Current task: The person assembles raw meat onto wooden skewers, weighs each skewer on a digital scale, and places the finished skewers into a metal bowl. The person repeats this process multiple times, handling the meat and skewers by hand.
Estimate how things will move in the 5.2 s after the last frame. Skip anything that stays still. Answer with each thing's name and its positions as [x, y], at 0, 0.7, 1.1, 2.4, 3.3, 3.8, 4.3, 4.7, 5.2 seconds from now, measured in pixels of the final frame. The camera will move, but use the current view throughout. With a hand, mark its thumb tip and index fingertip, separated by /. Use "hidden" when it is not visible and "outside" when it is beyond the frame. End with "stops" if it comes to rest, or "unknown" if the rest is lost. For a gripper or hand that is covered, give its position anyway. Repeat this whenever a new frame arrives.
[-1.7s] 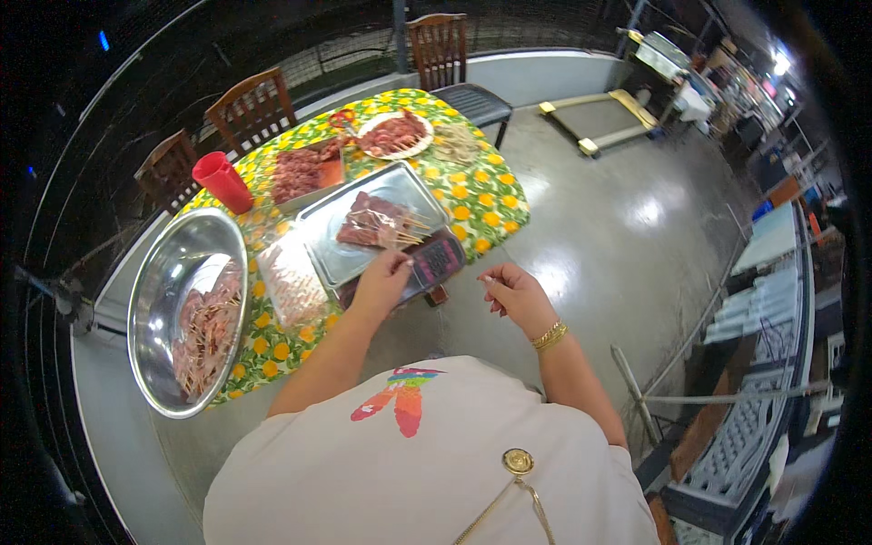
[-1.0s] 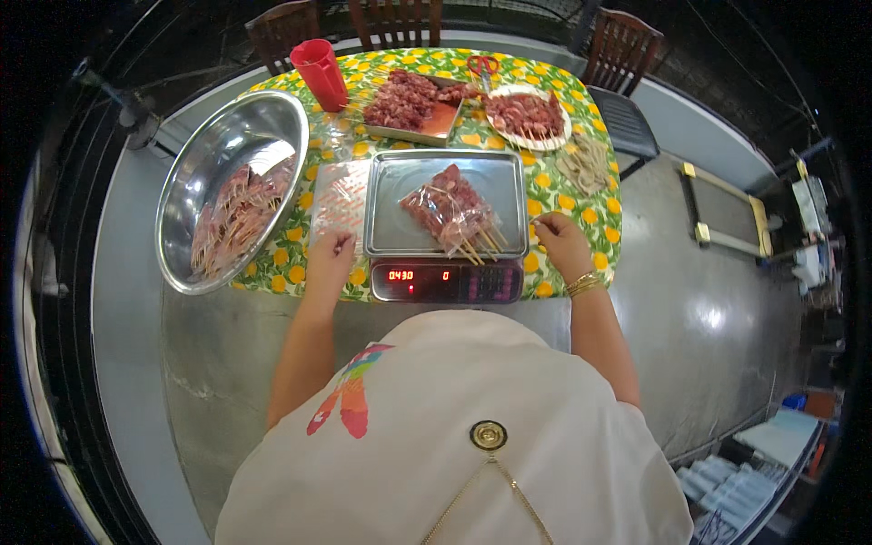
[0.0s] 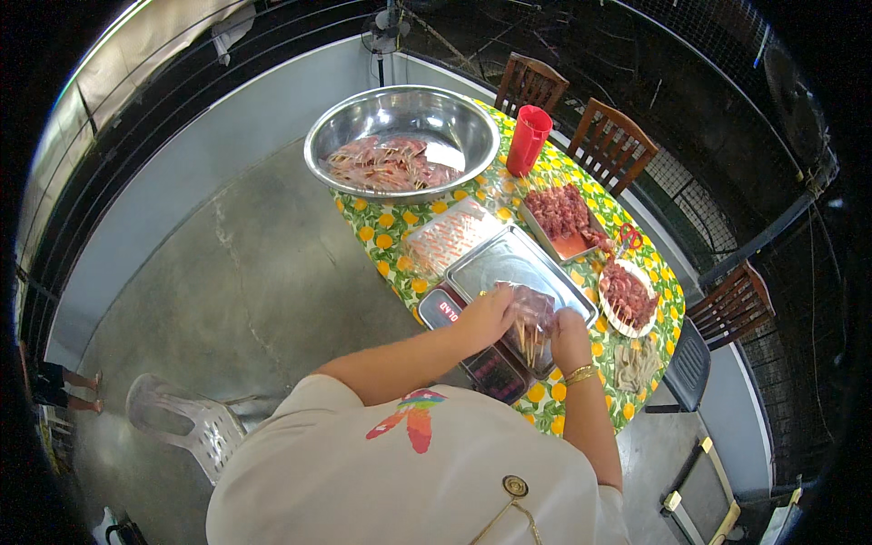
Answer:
clear bag packed with meat skewers: [531, 317] [535, 321] [541, 324] [538, 328] [534, 331] [541, 322] [503, 173] [449, 133] [440, 167]
left hand: [512, 308]/[506, 305] [540, 272]/[533, 265] [541, 285]/[544, 273] [540, 304]/[546, 306] [541, 298]/[545, 295] [477, 254]/[478, 247] [314, 350]/[308, 343] [283, 370]/[273, 371] [288, 366]/[281, 368]
right hand: [554, 319]/[557, 320] [590, 300]/[595, 301] [604, 310]/[608, 307] [592, 337]/[585, 325] [583, 343]/[596, 319] [585, 304]/[588, 293] [523, 115]/[530, 113] [457, 119]/[461, 118] [436, 174]/[440, 174]

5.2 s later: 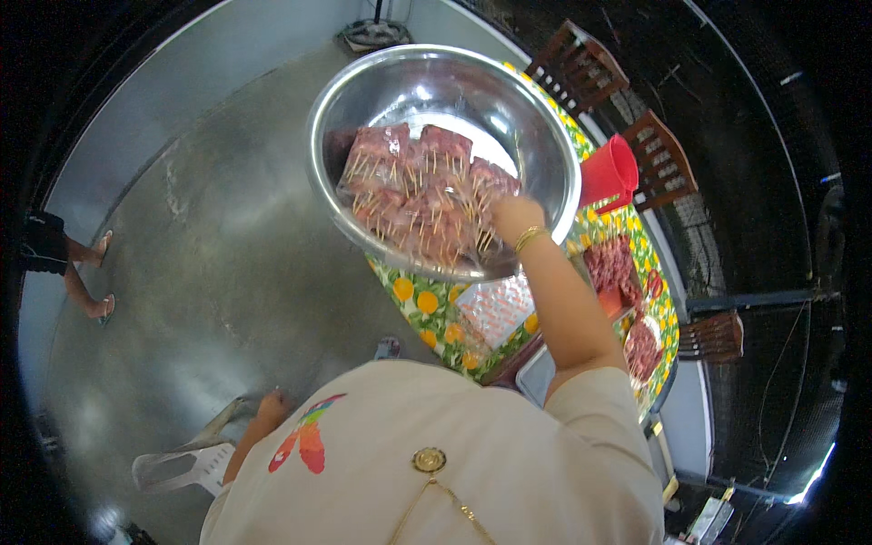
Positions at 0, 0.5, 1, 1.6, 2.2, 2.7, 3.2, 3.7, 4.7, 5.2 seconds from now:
clear plastic bag: hidden hidden hidden hidden [510, 289] [528, 337] [534, 321] [590, 404] [602, 445] [618, 443]
left hand: [293, 401]/[284, 401] [304, 349]/[297, 348] [294, 359]/[287, 358] [295, 359]/[289, 357] [343, 308]/[337, 305] [480, 341]/[491, 316] [526, 326]/[532, 315] [574, 409]/[573, 402] [585, 424]/[593, 420] [618, 426]/[619, 421]
right hand: [496, 212]/[500, 211] [475, 327]/[486, 311] [484, 321]/[483, 315] [469, 315]/[478, 300] [478, 318]/[477, 309] [585, 337]/[585, 330] [627, 390]/[618, 385] [585, 416]/[605, 397] [616, 451]/[611, 450] [641, 442]/[637, 442]

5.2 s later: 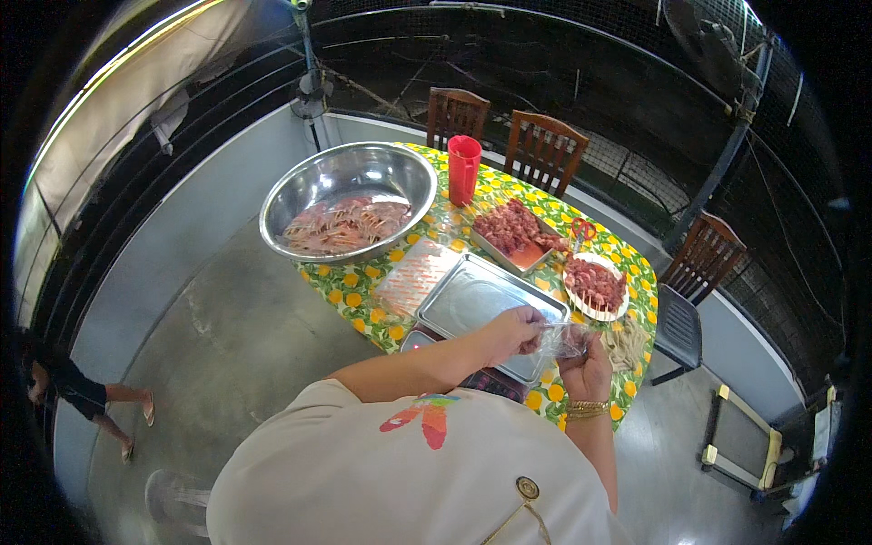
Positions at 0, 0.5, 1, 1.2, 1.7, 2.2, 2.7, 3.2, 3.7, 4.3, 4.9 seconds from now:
clear plastic bag: [560, 342] [543, 336] [541, 306] [539, 317] [522, 301] [536, 322] [523, 319] [492, 295] [490, 288] [490, 292] [492, 296]
left hand: [542, 321]/[544, 319] [514, 325]/[517, 323] [513, 310]/[510, 302] [520, 323]/[515, 317] [510, 305]/[509, 293] [517, 359]/[525, 355] [501, 325]/[509, 322] [482, 308]/[498, 304] [478, 312]/[496, 306] [477, 316]/[492, 310] [485, 317]/[498, 309]
right hand: [590, 329]/[581, 329] [583, 306]/[577, 315] [553, 313]/[569, 298] [559, 322]/[564, 298] [518, 336]/[519, 327] [512, 335]/[510, 307] [493, 348]/[487, 339] [623, 326]/[623, 327] [614, 327]/[618, 330] stops

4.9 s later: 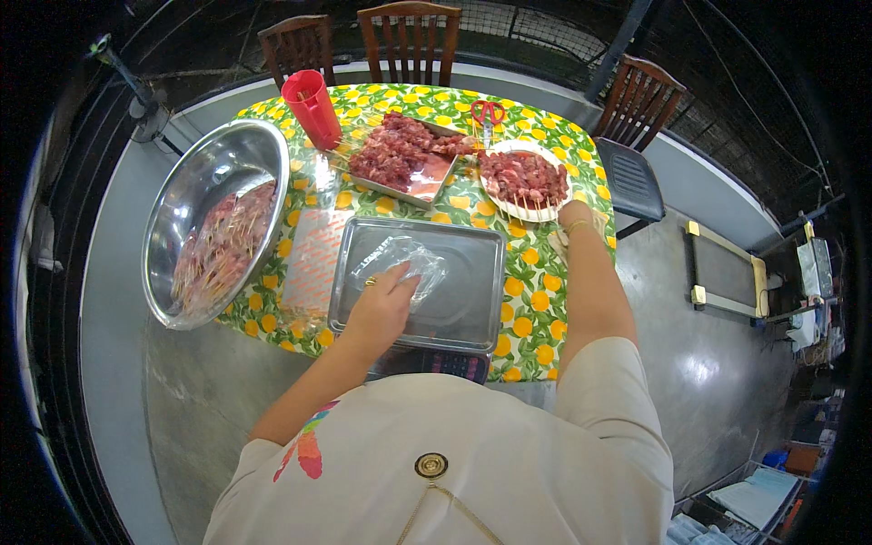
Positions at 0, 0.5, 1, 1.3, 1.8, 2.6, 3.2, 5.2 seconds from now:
clear plastic bag: [402, 267] [414, 256] [433, 267] [431, 265] [413, 267] [411, 264] [403, 263] [402, 265]
bunch of raw meat skewers: [560, 183] [538, 211] [468, 288] [454, 280] [428, 260] [418, 256] stops
left hand: [405, 296]/[416, 279] [409, 274]/[418, 256] [429, 281]/[444, 253] [432, 292]/[451, 266] [422, 321]/[441, 306] [414, 316]/[424, 307] [406, 313]/[419, 301] [408, 317]/[419, 299]
right hand: [562, 212]/[566, 213] [555, 267]/[549, 263] [508, 335]/[507, 332] [493, 312]/[493, 311] [475, 293]/[478, 294] [468, 292]/[474, 285] [550, 212]/[555, 213] [548, 212]/[552, 213]

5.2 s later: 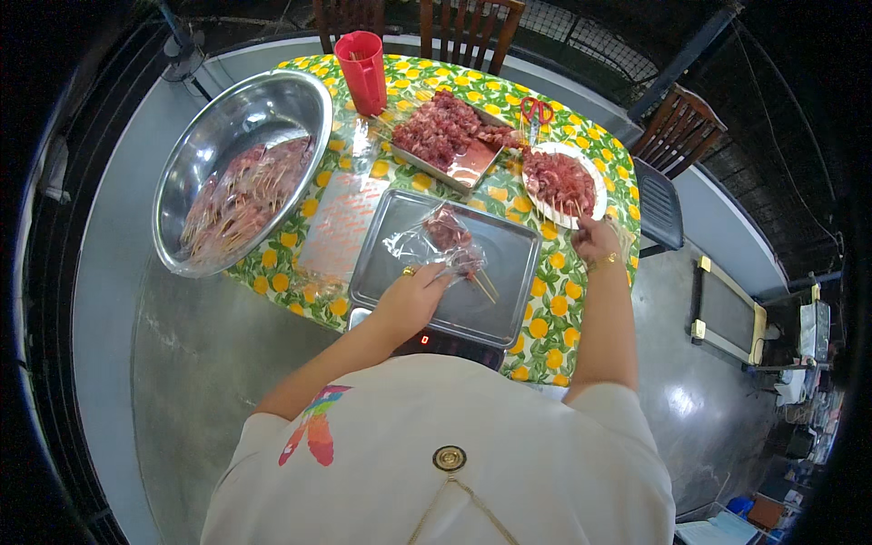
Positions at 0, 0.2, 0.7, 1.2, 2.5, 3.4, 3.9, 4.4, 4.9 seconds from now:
bunch of raw meat skewers: [572, 184] [551, 228] [480, 280] [436, 248] [432, 245] [432, 245] [432, 245] [432, 245] hidden
bunch of raw meat skewers: hidden hidden hidden hidden [546, 176] [552, 187] [566, 183] [531, 267] [468, 277]
left hand: [432, 295]/[447, 279] [440, 281]/[455, 259] [445, 280]/[464, 257] [446, 297]/[462, 278] [443, 290]/[434, 281] [447, 278]/[439, 277] [447, 283]/[439, 279] [444, 275]/[437, 273] [452, 280]/[447, 276]
right hand: [581, 216]/[585, 219] [577, 287]/[576, 291] [510, 319]/[506, 318] [492, 286]/[493, 280] [554, 202]/[555, 207] [566, 218]/[568, 220] [562, 208]/[561, 207] [566, 322]/[563, 322] [500, 311]/[500, 315]

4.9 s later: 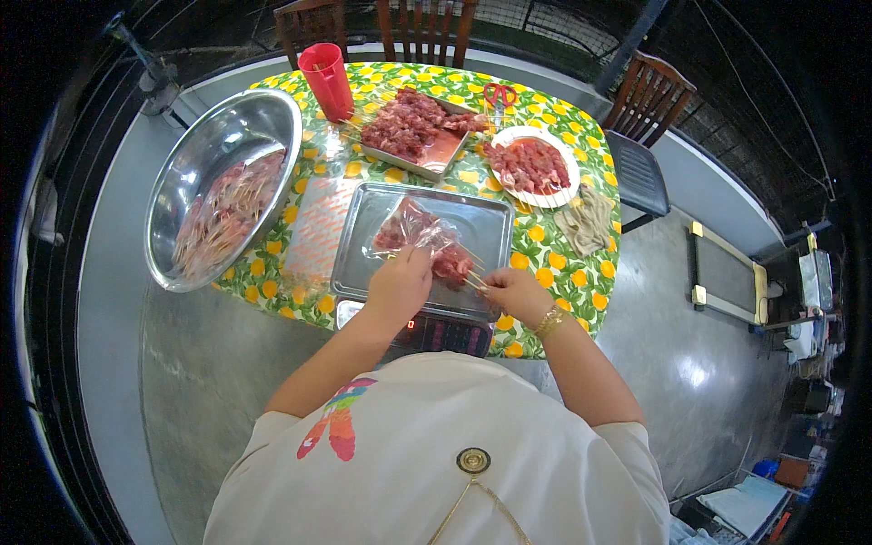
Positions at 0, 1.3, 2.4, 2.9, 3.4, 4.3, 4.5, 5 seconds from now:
bunch of raw meat skewers: [444, 260] [394, 235] [394, 235] [394, 235] hidden hidden hidden hidden
raw meat skewer: hidden [504, 165] [502, 167] [513, 174] [443, 259] [409, 232] stops
left hand: [429, 265]/[423, 261] [402, 269]/[400, 262] [413, 264]/[405, 259] [415, 258]/[408, 252] [418, 252]/[411, 247] [348, 252]/[344, 248] [398, 266]/[391, 258] [414, 270]/[409, 266]
right hand: [482, 292]/[483, 296] [544, 206]/[555, 202] [525, 197]/[524, 198] [543, 226]/[543, 223] [478, 288]/[481, 283] [559, 225]/[563, 223] [552, 214]/[556, 213] [530, 203]/[536, 206]

